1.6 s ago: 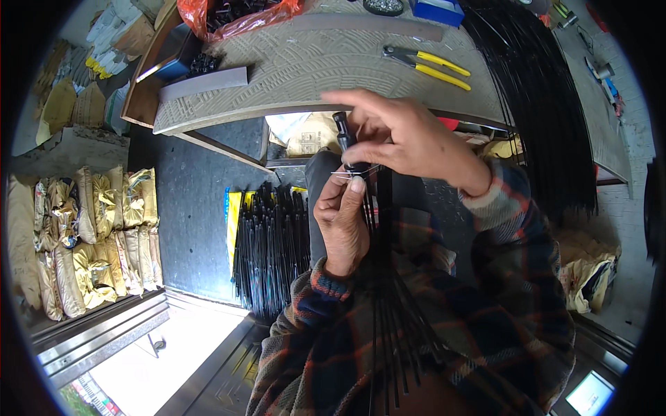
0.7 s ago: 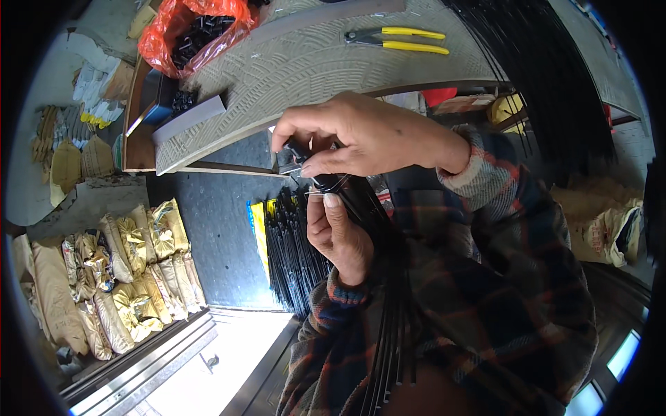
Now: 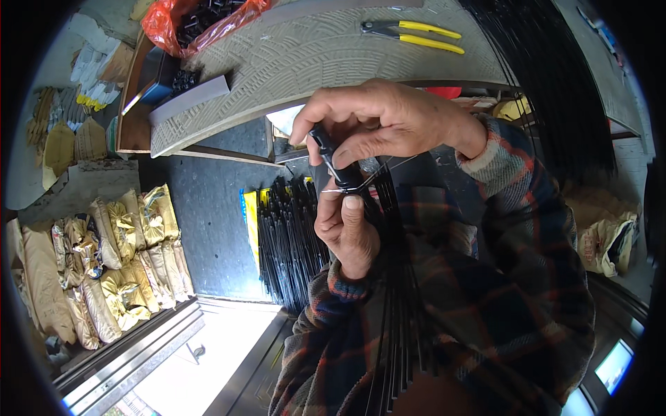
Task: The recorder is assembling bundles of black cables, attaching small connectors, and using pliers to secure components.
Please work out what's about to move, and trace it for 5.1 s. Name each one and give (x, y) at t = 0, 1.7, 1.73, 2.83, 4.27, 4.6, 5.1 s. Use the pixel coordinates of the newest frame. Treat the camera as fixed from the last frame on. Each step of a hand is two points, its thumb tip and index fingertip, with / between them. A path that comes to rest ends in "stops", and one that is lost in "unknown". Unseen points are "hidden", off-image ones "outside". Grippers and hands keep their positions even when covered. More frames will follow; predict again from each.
bundle of black ribs wired to a plastic hub: (368, 206) (339, 208) (340, 208) (298, 206) (306, 217) (307, 217) (314, 220)
left hand: (348, 199)/(342, 171) (306, 203)/(317, 162) (307, 202)/(317, 162) (280, 200)/(272, 183) (280, 224)/(288, 194) (281, 221)/(283, 197) (286, 219)/(283, 198)
right hand: (336, 172)/(294, 141) (336, 199)/(333, 195) (336, 198)/(332, 195) (305, 194)/(306, 178) (313, 219)/(316, 206) (318, 216)/(318, 206) (320, 210)/(324, 202)

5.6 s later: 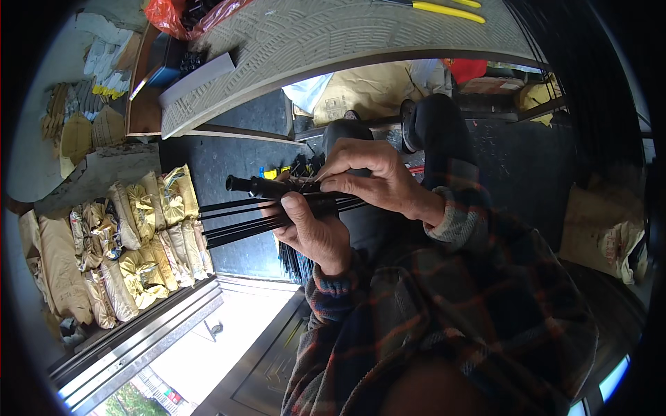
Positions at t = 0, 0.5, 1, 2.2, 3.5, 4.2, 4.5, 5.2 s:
bundle of black ribs wired to a plastic hub: (313, 201) (307, 203) (297, 208) (282, 195) (288, 216) (299, 213) (300, 217) (260, 210)
left hand: (287, 199)/(272, 177) (280, 197)/(274, 183) (262, 212)/(263, 189) (288, 183)/(268, 180) (252, 236)/(273, 190) (275, 229)/(287, 190) (271, 234)/(299, 192) (230, 224)/(246, 188)
right hand: (325, 193)/(325, 177) (332, 202)/(333, 190) (326, 205)/(327, 192) (349, 197)/(355, 182) (308, 214)/(302, 202) (318, 217)/(322, 206) (320, 219)/(323, 211) (276, 213)/(285, 203)

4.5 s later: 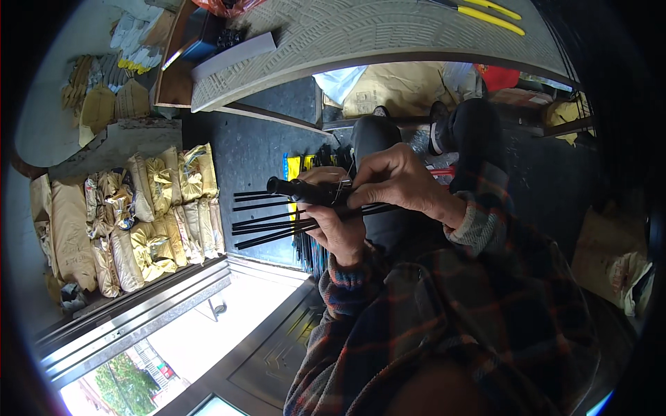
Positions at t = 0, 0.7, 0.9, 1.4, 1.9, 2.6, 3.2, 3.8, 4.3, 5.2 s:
bundle of black ribs wired to a plastic hub: (333, 201) (291, 190) (284, 189) (272, 192) (265, 171) (268, 200) (286, 207) (391, 154) (325, 140) (350, 171)
yellow-handled cutting pliers: (465, 6) (465, 6) (465, 6) (465, 6) (465, 6) (465, 6) (465, 6) (465, 6) (470, 5) (460, 129)
left hand: (304, 214)/(335, 175) (258, 201)/(278, 166) (255, 197)/(275, 166) (251, 203)/(265, 177) (251, 182)/(267, 160) (245, 214)/(277, 186) (263, 229)/(288, 189) (409, 163)/(389, 130) (367, 136)/(354, 131) (384, 165)/(372, 156)
right hand: (352, 205)/(356, 197) (307, 195)/(317, 186) (298, 187)/(309, 183) (282, 189)/(296, 186) (274, 173)/(287, 173) (290, 196)/(293, 187) (308, 199)/(305, 175) (409, 162)/(393, 136) (476, 15)/(491, 10) (441, 103)/(433, 102)

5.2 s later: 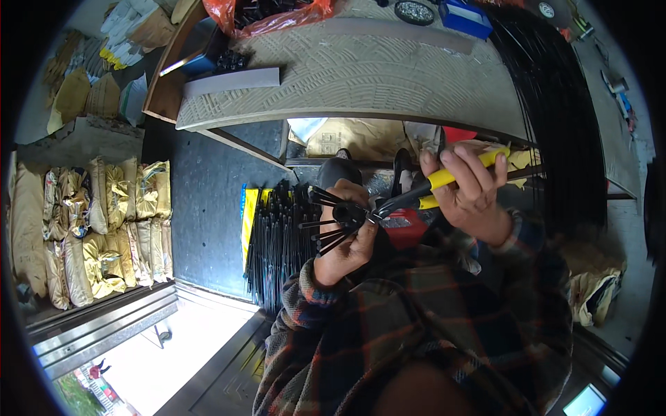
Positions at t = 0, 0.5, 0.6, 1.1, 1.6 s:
bundle of black ribs wired to a plastic hub: (346, 216) (369, 258) (370, 273) (358, 265) (357, 259)
yellow-handled cutting pliers: (437, 187) (454, 244) (451, 261) (441, 256) (435, 237)
left hand: (374, 213)/(366, 205) (399, 265)/(390, 218) (399, 299)/(414, 242) (392, 294)/(391, 238) (401, 281)/(391, 230)
right hand: (424, 165)/(424, 167) (472, 252)/(457, 232) (479, 281)/(454, 261) (469, 279)/(440, 242) (457, 256)/(444, 226)

